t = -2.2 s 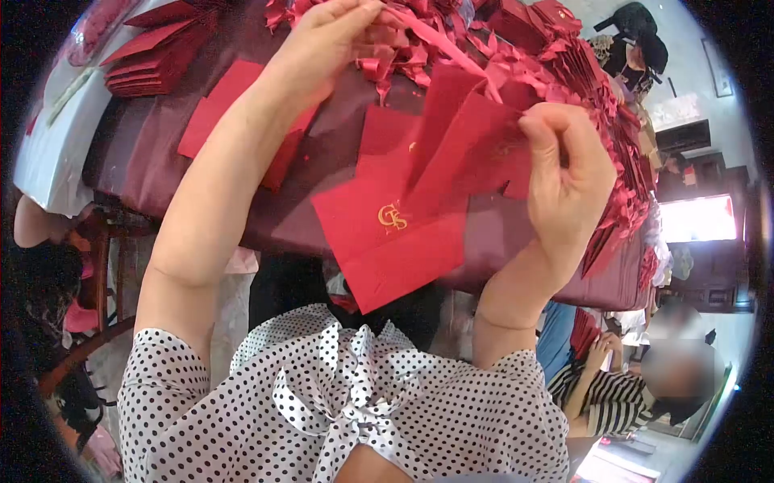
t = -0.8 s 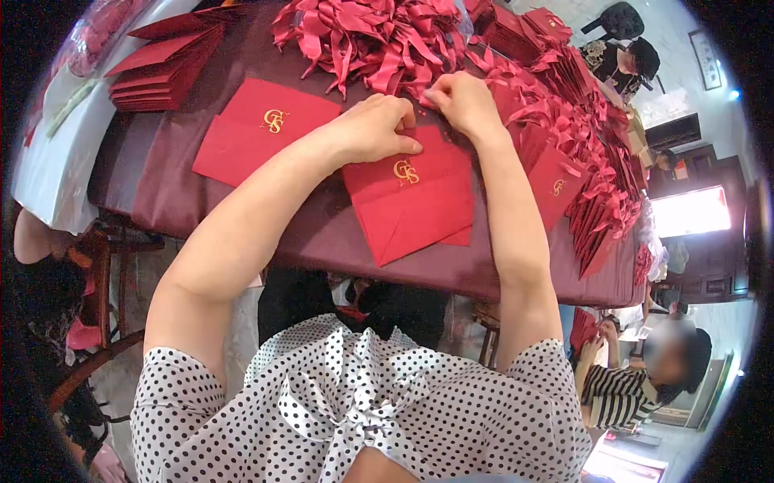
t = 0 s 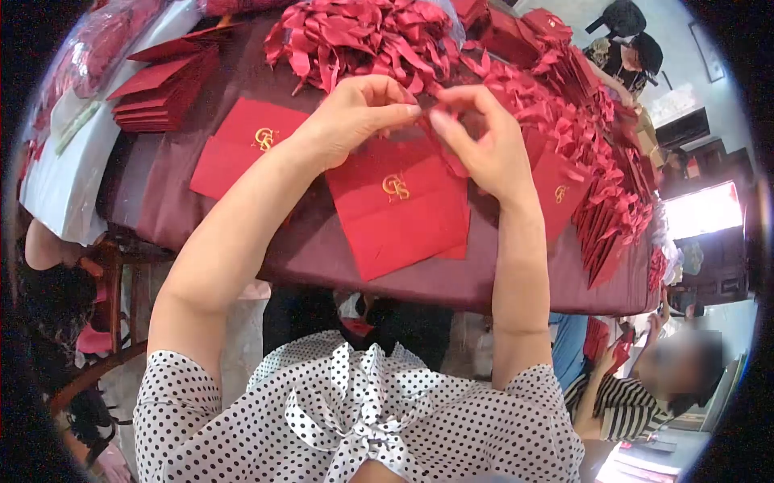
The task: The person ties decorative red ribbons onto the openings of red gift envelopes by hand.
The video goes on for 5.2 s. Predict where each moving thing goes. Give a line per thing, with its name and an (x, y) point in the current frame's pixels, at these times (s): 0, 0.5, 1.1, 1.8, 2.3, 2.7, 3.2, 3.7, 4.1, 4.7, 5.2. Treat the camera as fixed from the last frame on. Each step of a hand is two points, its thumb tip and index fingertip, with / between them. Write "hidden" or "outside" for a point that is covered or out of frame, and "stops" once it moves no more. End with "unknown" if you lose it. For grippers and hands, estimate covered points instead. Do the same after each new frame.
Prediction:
red paper gift bag with gold logo: (398, 205) (403, 213) (406, 209) (398, 212) (375, 215) (379, 207) (382, 210) (405, 197) (392, 201) (403, 196) (411, 206)
red satin ribbon: (440, 130) (468, 148) (436, 137) (419, 131) (409, 132) (409, 128) (407, 128) (422, 121) (405, 127) (421, 117) (415, 121)
left hand: (418, 112)/(409, 111) (409, 147)/(398, 145) (417, 133)/(414, 137) (412, 137)/(404, 140) (403, 129)/(395, 128) (404, 123)/(395, 129) (403, 125)/(392, 125) (400, 132)/(403, 127) (389, 134)/(392, 130) (400, 124)/(395, 121) (405, 123)/(410, 126)
right hand: (439, 116)/(448, 105) (473, 125)/(468, 121) (445, 141)/(446, 134) (427, 153)/(428, 145) (405, 146)/(416, 148) (408, 143)/(424, 142) (406, 139)/(423, 138) (425, 139)/(428, 136) (417, 149)/(414, 138) (426, 150)/(423, 138) (424, 136)/(424, 122)

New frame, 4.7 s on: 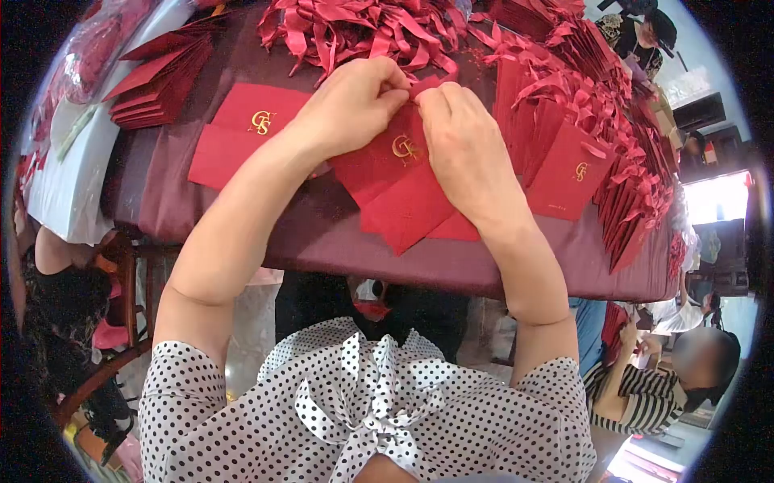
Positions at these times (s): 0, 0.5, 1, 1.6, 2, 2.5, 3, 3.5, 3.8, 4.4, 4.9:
red paper gift bag with gold logo: (403, 173) (416, 184) (426, 193) (430, 179) (400, 109) (434, 125) (424, 149) (416, 150) (418, 151) (416, 157) (413, 177)
red satin ribbon: (423, 87) (417, 92) (427, 113) (430, 95) (474, 74) (488, 68) (452, 96) (436, 101) (435, 107) (424, 100) (421, 123)
left hand: (402, 96)/(397, 93) (407, 94)/(413, 97) (415, 118)/(417, 110) (414, 116)/(401, 105) (377, 63)/(364, 65) (398, 46)/(396, 70) (402, 46)/(411, 60) (405, 54)/(412, 68) (411, 59)/(411, 75) (410, 73)/(389, 75) (385, 117)/(380, 120)
right hand: (431, 123)/(428, 110) (427, 107)/(427, 91) (436, 122)/(444, 112) (439, 105)/(457, 98) (513, 100)/(517, 70) (525, 82)/(501, 69) (419, 105)/(434, 92) (416, 99)/(424, 96) (415, 104)/(424, 102) (406, 107)/(409, 88) (405, 131)/(410, 106)

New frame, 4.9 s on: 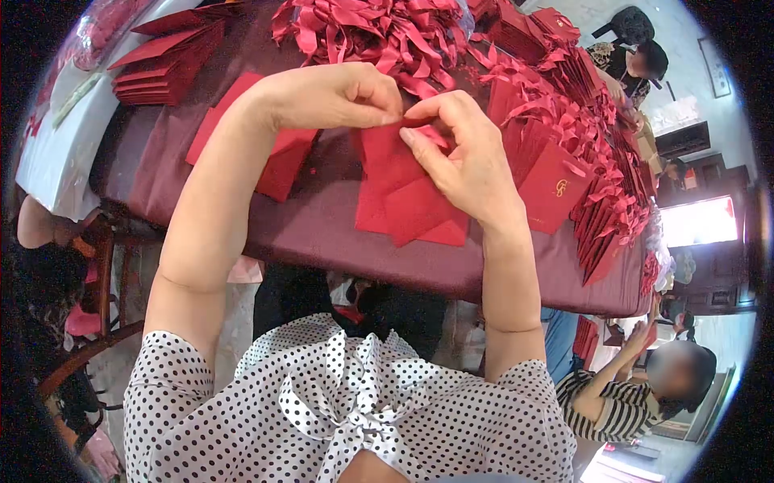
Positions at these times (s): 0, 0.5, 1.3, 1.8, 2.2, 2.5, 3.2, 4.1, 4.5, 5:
red paper gift bag with gold logo: (414, 179) (436, 209) (566, 217) (522, 273) (399, 190) (387, 173) (389, 163) (395, 184) (403, 174) (403, 177)
red satin ribbon: (426, 130) (400, 107) (475, 145) (532, 182) (398, 123) (405, 97) hidden hidden hidden hidden
red satin ribbon: hidden hidden hidden hidden hidden hidden (539, 56) (430, 110) (453, 78) (436, 121)
left hand: (393, 122)/(386, 124) (360, 57)/(355, 50) (412, 129)/(407, 115) (477, 200)/(477, 168) (367, 69)/(372, 59) (414, 104)/(407, 87) (381, 84)/(393, 86) (409, 129)/(411, 123) (412, 119)/(406, 116) (412, 126)/(407, 119)
right hand: (412, 136)/(419, 114) (427, 176)/(459, 169) (587, 205)/(604, 211) (631, 289)/(568, 220) (463, 113)/(426, 94) (435, 94)/(421, 95) (576, 42)/(564, 16) (436, 120)/(437, 113) (555, 103)/(565, 87) (443, 132)/(446, 131)

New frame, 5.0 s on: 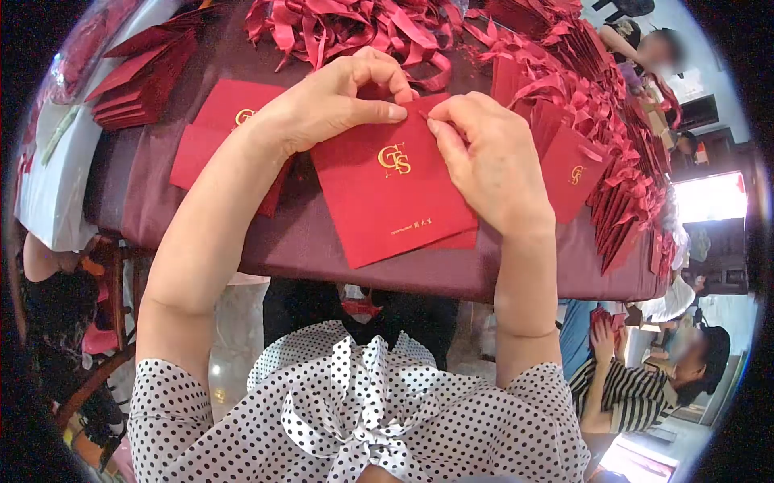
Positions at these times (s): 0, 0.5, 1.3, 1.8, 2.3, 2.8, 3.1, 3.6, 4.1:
red paper gift bag with gold logo: (397, 179) (396, 181) (395, 186) (395, 186) (392, 175) (393, 174) (393, 177) (390, 202) (397, 185)
red satin ribbon: (428, 112) (437, 115) (422, 110) (421, 112) (419, 95) (419, 97) (416, 99) (406, 116) (392, 81)
left hand: (401, 120)/(395, 111) (405, 120)/(404, 105) (406, 113)/(403, 106) (408, 119)/(404, 113) (403, 95)/(400, 96) (406, 100)/(401, 99) (410, 100)/(405, 87) (393, 131)/(397, 120) (367, 58)/(378, 38)
right hand: (438, 124)/(441, 122) (447, 120)/(451, 114) (434, 120)/(440, 113) (434, 129)/(437, 124) (423, 105)/(426, 97) (426, 110)/(432, 107) (421, 109)/(432, 96) (410, 126)/(422, 113) (428, 121)/(444, 103)

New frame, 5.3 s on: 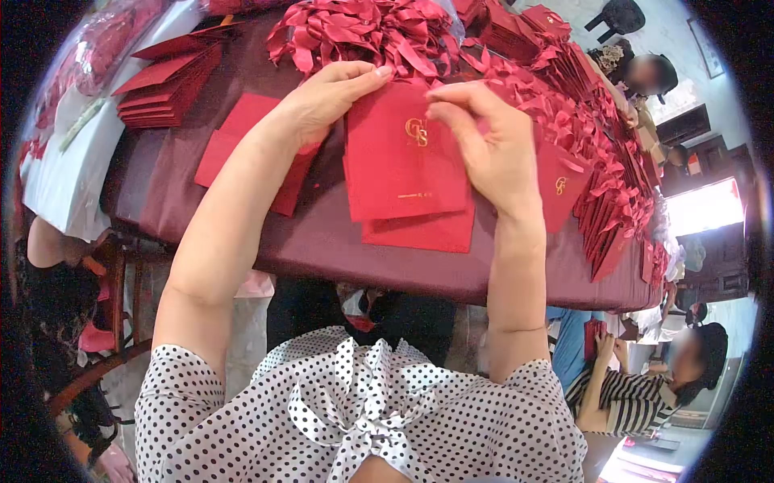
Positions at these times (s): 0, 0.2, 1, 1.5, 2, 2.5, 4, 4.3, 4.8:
red paper gift bag with gold logo: (405, 151) (407, 150) (403, 152) (396, 148) (396, 156) (407, 173) (397, 155) (416, 156) (575, 189)
red satin ribbon: hidden hidden hidden hidden hidden (414, 84) (400, 69) hidden hidden
red satin ribbon: (453, 103) (415, 93) (414, 100) (404, 87) (400, 97) (384, 98) (382, 126) (402, 109) (614, 156)
left hand: (391, 67)/(395, 83) (394, 72)/(403, 78) (398, 73)/(393, 95) (395, 77)/(381, 80) (383, 92)/(379, 107) (338, 60)/(327, 61) (389, 56)/(391, 61) (394, 111)/(393, 103) (349, 42)/(364, 47)
right hand: (436, 110)/(436, 95) (411, 108)/(409, 98) (408, 106)/(411, 99) (399, 102)/(406, 90) (402, 122)/(417, 103) (415, 142)/(429, 131) (401, 200)/(434, 154) (400, 190)/(436, 144) (567, 196)/(608, 200)

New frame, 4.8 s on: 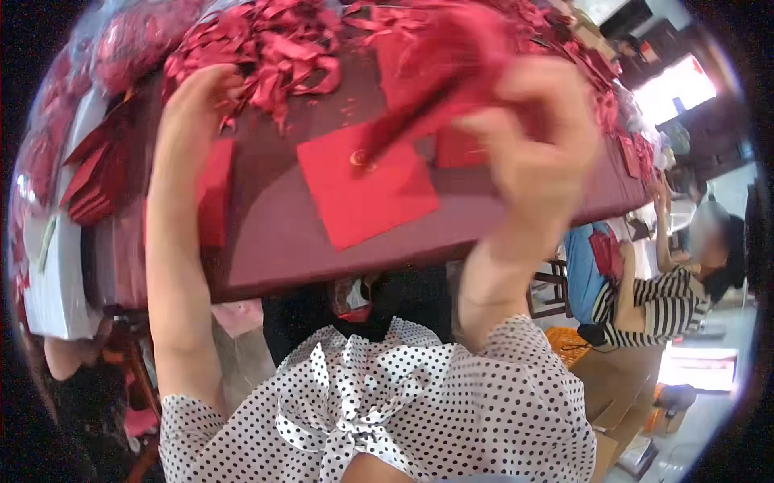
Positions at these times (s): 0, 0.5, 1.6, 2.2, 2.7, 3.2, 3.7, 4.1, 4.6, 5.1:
red paper gift bag with gold logo: (429, 97) (488, 129) (480, 126) stops
red paper gift bag with gold logo: (368, 181) (362, 181) (324, 201) (289, 210) (300, 181) (304, 186) (300, 191) (299, 188) (301, 204) (293, 179)
red satin ribbon: hidden hidden (298, 92) (304, 118) (293, 115) (288, 115) (280, 121) (287, 112) (292, 117) (359, 159)
left hand: (210, 70)/(228, 66) (315, 160)/(305, 133) (293, 173)/(287, 147) (273, 167)/(267, 148) (279, 129)/(279, 125) (284, 131)/(282, 128) (287, 133)/(287, 131) (284, 127)/(284, 125) (281, 144)/(282, 136) (242, 106)/(249, 104)
right hand: (443, 110)/(503, 93) (496, 99)/(522, 82) (317, 106)/(321, 102) (313, 133)/(308, 125) (297, 120)/(298, 113) (289, 112)/(294, 104) (283, 118)/(291, 113) (290, 114)/(287, 105) (285, 131)/(295, 122) (294, 116)/(306, 101)

